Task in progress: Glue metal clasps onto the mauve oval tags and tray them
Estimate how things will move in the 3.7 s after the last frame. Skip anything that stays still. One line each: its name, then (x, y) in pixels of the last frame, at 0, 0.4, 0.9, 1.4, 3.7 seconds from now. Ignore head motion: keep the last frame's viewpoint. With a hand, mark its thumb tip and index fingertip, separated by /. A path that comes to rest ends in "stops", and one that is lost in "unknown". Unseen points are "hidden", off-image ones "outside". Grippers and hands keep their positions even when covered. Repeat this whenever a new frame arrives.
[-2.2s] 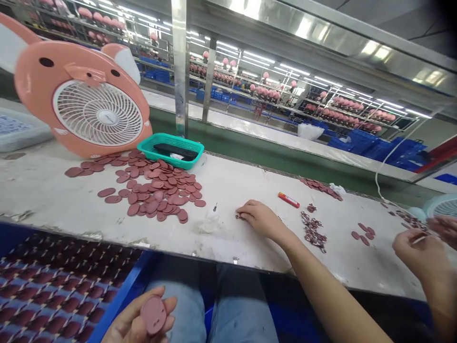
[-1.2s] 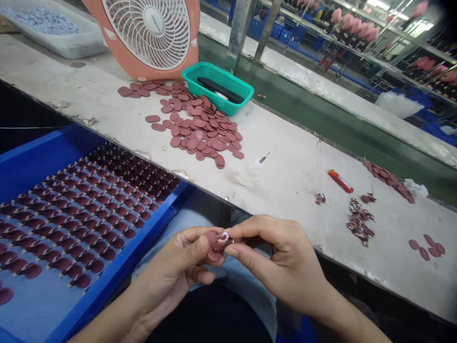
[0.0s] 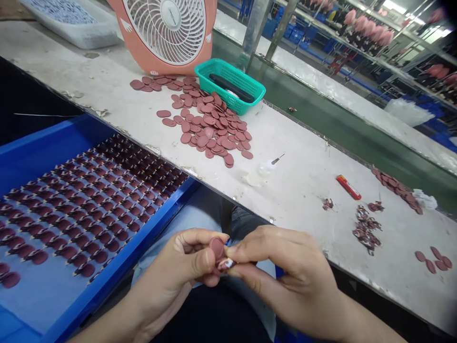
mauve oval tag: (216, 253) (214, 275) (214, 251) (215, 246) (175, 220)
small metal clasp: (225, 264) (227, 311) (221, 268) (221, 243) (180, 217)
small metal clasp: (291, 110) (291, 110) (291, 110) (291, 110) (287, 187)
left hand: (223, 248)/(224, 242) (221, 304)/(223, 260) (219, 251)/(221, 239) (219, 234)/(221, 234) (164, 212)/(183, 212)

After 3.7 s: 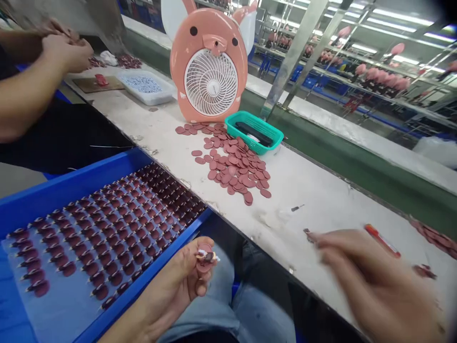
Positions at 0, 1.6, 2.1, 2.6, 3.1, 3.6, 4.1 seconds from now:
small metal clasp: hidden (314, 160) (314, 160) (332, 163) (314, 184) (327, 215) (327, 215)

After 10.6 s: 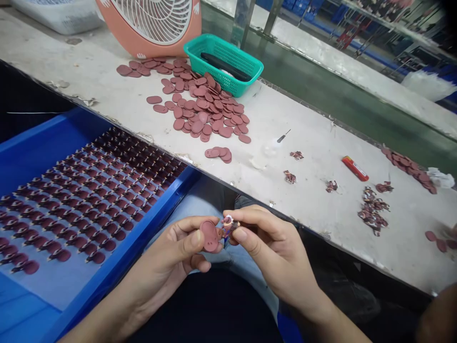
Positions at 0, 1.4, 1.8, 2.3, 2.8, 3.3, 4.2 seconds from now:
mauve oval tag: (210, 236) (209, 233) (209, 240) (209, 243) (210, 270) (207, 249) (203, 234)
small metal clasp: (227, 227) (217, 231) (216, 243) (217, 255) (225, 297) (216, 261) (209, 239)
left hand: (210, 230)/(220, 228) (205, 227)/(214, 227) (206, 233)/(211, 227) (203, 246)/(208, 235) (179, 310)/(195, 253) (193, 253)/(203, 245) (178, 240)/(202, 222)
right hand: (232, 233)/(224, 217) (221, 238)/(214, 233) (219, 246)/(215, 242) (217, 259)/(211, 255) (211, 320)/(208, 281) (205, 272)/(197, 262) (204, 252)/(193, 242)

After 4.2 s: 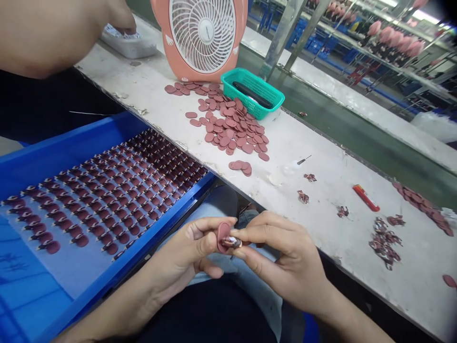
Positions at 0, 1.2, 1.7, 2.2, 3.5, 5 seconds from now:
mauve oval tag: (224, 236) hidden hidden (62, 254) stops
small metal clasp: (231, 242) hidden hidden (56, 250) stops
mauve oval tag: hidden hidden hidden hidden (227, 263) (232, 224)
clear needle-tip glue bottle: (286, 171) (286, 171) (286, 171) (286, 171) (256, 244) (287, 242)
right hand: (238, 248)/(231, 237) (217, 243)/(215, 245) (234, 235)/(232, 235) (281, 180)/(307, 165) (241, 248)/(247, 234) (275, 247)/(278, 224)

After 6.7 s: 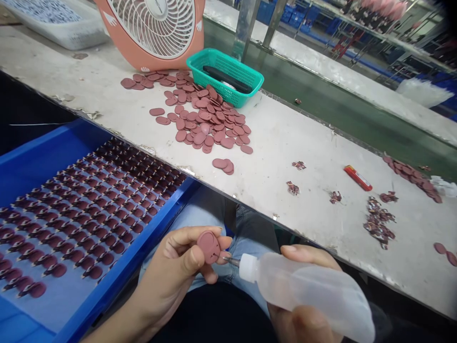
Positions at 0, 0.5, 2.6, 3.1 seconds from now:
mauve oval tag: (208, 247) (207, 247) hidden (218, 250)
clear needle-tip glue bottle: (308, 291) (313, 287) (282, 146) (282, 146)
small metal clasp: (298, 101) (298, 101) (402, 96) hidden
right hand: (309, 317)/(294, 256) (306, 309)/(293, 251) (394, 97)/(378, 107) (262, 246)/(254, 236)

